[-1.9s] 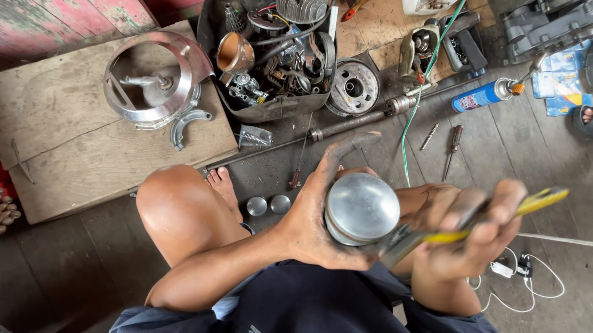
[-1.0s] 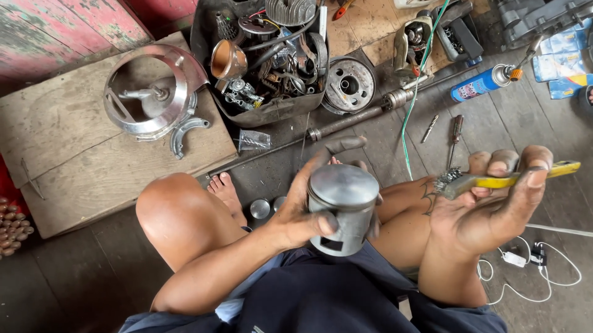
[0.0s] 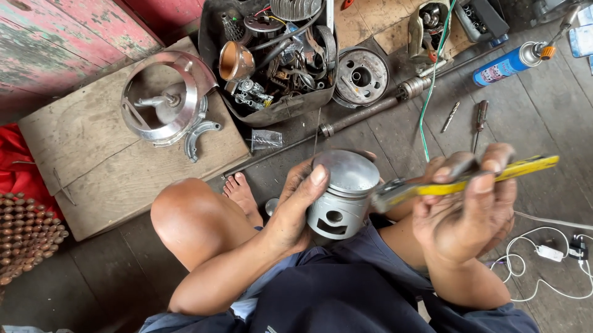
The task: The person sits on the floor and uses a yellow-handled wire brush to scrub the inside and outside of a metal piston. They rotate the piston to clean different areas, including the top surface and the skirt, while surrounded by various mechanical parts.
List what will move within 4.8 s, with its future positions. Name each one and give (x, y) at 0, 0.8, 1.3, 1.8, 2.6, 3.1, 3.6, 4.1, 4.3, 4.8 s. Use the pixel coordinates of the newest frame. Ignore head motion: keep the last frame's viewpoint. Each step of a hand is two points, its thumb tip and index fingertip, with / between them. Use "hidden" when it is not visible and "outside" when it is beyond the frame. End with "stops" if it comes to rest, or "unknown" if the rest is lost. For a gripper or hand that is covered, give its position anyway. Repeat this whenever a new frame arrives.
silver metal piston: (342, 194) (342, 191) (340, 192) (339, 194) (323, 201) (323, 193) (304, 189) stops
yellow-handled wire brush: (465, 183) (442, 224) (466, 212) (445, 229) (431, 228) (457, 217) (443, 223) (426, 235) (424, 232) (492, 190)
left hand: (323, 172)/(355, 162) (316, 192)/(354, 156) (316, 199)/(351, 157) (314, 193)/(352, 159) (284, 200)/(353, 164) (303, 187)/(350, 155) (280, 197)/(306, 147) (279, 192)/(312, 149) (279, 193)/(313, 149) (274, 185)/(313, 146)
right hand: (483, 175)/(483, 174) (446, 215)/(463, 211) (445, 225)/(467, 216) (436, 229)/(459, 217) (438, 221)/(448, 213) (436, 227)/(454, 216) (402, 236)/(435, 227) (412, 232)/(438, 222) (412, 230)/(438, 218) (495, 177)/(509, 184)

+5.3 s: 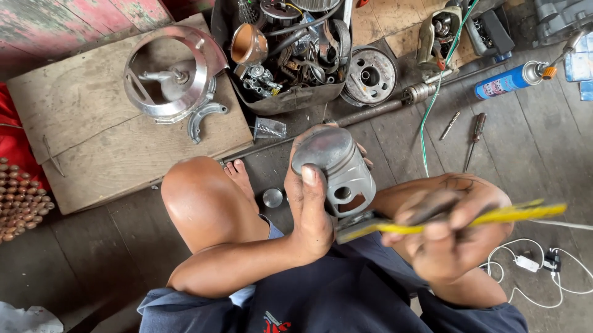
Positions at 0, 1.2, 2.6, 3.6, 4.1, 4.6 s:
silver metal piston: (335, 171) (346, 168) (368, 190) (357, 203) (262, 188) (371, 198)
yellow-handled wire brush: (451, 222) (457, 220) (522, 199) (496, 238) (499, 222) (509, 216)
left hand: (309, 171)/(335, 133) (318, 168)/(334, 131) (361, 176)/(371, 154) (353, 201)/(353, 163) (252, 213)/(253, 199) (362, 173)/(375, 163)
right hand: (452, 207)/(461, 210) (449, 210)/(468, 210) (511, 196)/(526, 200) (481, 243)/(506, 235) (470, 235)/(485, 222) (502, 216)/(513, 207)

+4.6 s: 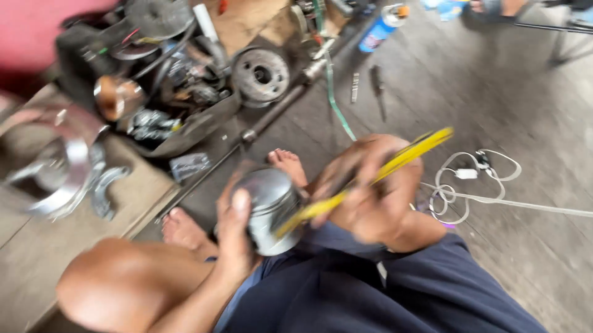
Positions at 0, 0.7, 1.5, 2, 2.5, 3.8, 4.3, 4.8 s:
silver metal piston: (271, 211) (277, 204) (262, 211) (255, 215) (249, 223) (251, 217) (257, 226) (254, 230)
yellow-handled wire brush: (363, 186) (367, 178) (355, 176) (345, 207) (359, 183) (342, 201) (352, 196) (343, 219)
left hand: (243, 195)/(268, 173) (224, 176)/(274, 158) (269, 219)/(258, 155) (254, 211)/(240, 151) (210, 191)/(231, 152) (209, 180)/(229, 145) (220, 194)/(238, 153) (238, 205)/(240, 154)
right hand: (355, 190)/(366, 175) (353, 189)/(369, 178) (346, 190)/(356, 184) (336, 203)/(348, 193) (348, 192)/(365, 182) (332, 196)/(351, 189) (380, 229)/(351, 216) (333, 225)/(339, 216)

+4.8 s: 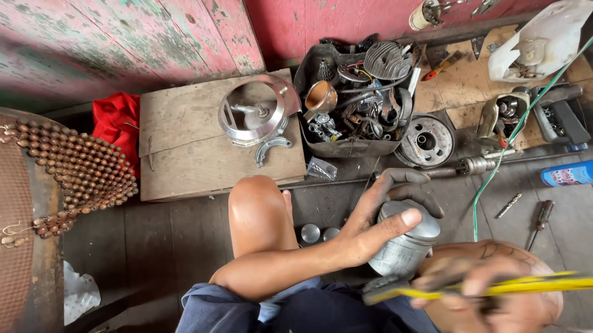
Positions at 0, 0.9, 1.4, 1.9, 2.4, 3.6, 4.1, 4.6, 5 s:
silver metal piston: (404, 240) (406, 238) (407, 235) (403, 231) (411, 233) (419, 232) (426, 249) stops
yellow-handled wire brush: (482, 290) (494, 293) (536, 271) (496, 282) (520, 274) (589, 264) (571, 254) (525, 277) (525, 281)
left hand: (416, 214)/(426, 181) (420, 213)/(426, 185) (429, 218)/(432, 182) (424, 223)/(423, 176) (428, 220)/(420, 181) (446, 275)/(441, 191) (444, 266)/(451, 201) (445, 258)/(451, 206) (443, 262)/(446, 202)
right hand: (467, 288)/(479, 285) (480, 284)/(500, 287) (500, 274)/(522, 276) (479, 277)/(502, 274) (509, 268)/(531, 268) outside (532, 260)/(538, 258) (520, 262)/(535, 270) (517, 269)/(534, 273)

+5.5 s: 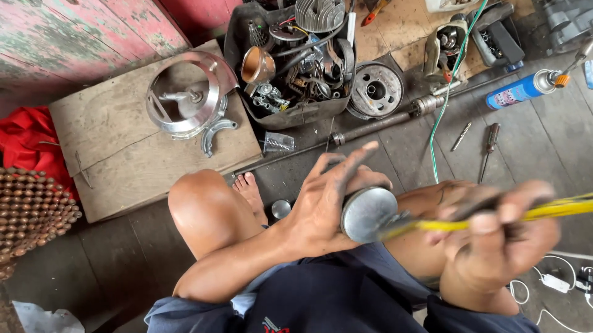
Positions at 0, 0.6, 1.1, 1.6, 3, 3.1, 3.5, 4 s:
silver metal piston: (365, 212) (359, 221) (357, 228) (362, 236) (371, 220) (373, 222) stops
yellow-handled wire brush: (491, 219) (500, 229) (482, 262) (497, 250) (471, 255) (511, 247) (483, 254) (522, 242)
left hand: (391, 227)/(366, 153) (383, 256)/(364, 152) (386, 253)/(356, 155) (381, 262)/(364, 182) (392, 214)/(395, 202) (399, 210)/(394, 201) (393, 217)/(392, 195) (391, 238)/(378, 183)
right hand: (465, 228)/(486, 226) (477, 241)/(497, 236) (470, 257)/(499, 246) (476, 263)/(500, 255) (455, 254)/(485, 248) (442, 257)/(477, 261) (446, 260)/(472, 254) (479, 246)/(501, 246)

